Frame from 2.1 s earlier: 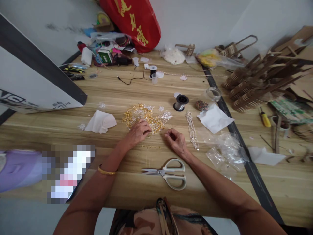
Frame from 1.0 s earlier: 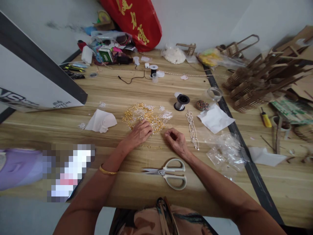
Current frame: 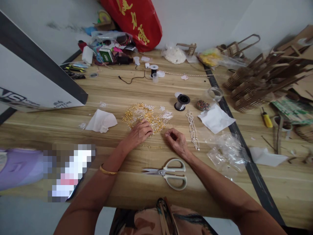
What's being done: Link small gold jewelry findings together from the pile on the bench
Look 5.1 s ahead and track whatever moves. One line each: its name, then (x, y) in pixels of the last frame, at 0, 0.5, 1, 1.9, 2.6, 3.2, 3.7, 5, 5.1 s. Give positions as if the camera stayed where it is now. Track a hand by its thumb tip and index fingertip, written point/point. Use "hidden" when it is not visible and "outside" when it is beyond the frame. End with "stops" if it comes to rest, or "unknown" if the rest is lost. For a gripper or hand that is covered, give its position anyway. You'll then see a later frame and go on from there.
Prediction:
left hand: (153, 133)/(152, 135) (153, 130)/(152, 132) (154, 130)/(153, 131) (159, 133)/(156, 132) (160, 132)/(158, 130) (160, 132)/(158, 131) (161, 132)/(160, 133) (163, 134)/(162, 136) (163, 135)/(162, 136)

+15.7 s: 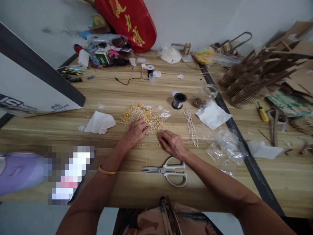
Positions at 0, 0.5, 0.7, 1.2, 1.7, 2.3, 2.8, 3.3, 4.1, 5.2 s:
thin wire with small gold findings: (159, 137) (159, 137) (159, 137) (159, 137) (159, 137) (159, 137) (159, 137) (160, 137) (161, 135) (163, 129)
right hand: (160, 139)/(161, 140) (160, 139)/(161, 140) (160, 138)/(161, 140) (160, 139)/(161, 140) (160, 139)/(161, 140) (161, 138)/(160, 139) (161, 138)/(160, 139) (162, 138)/(161, 139) (162, 136)/(162, 138) (164, 131)/(164, 133)

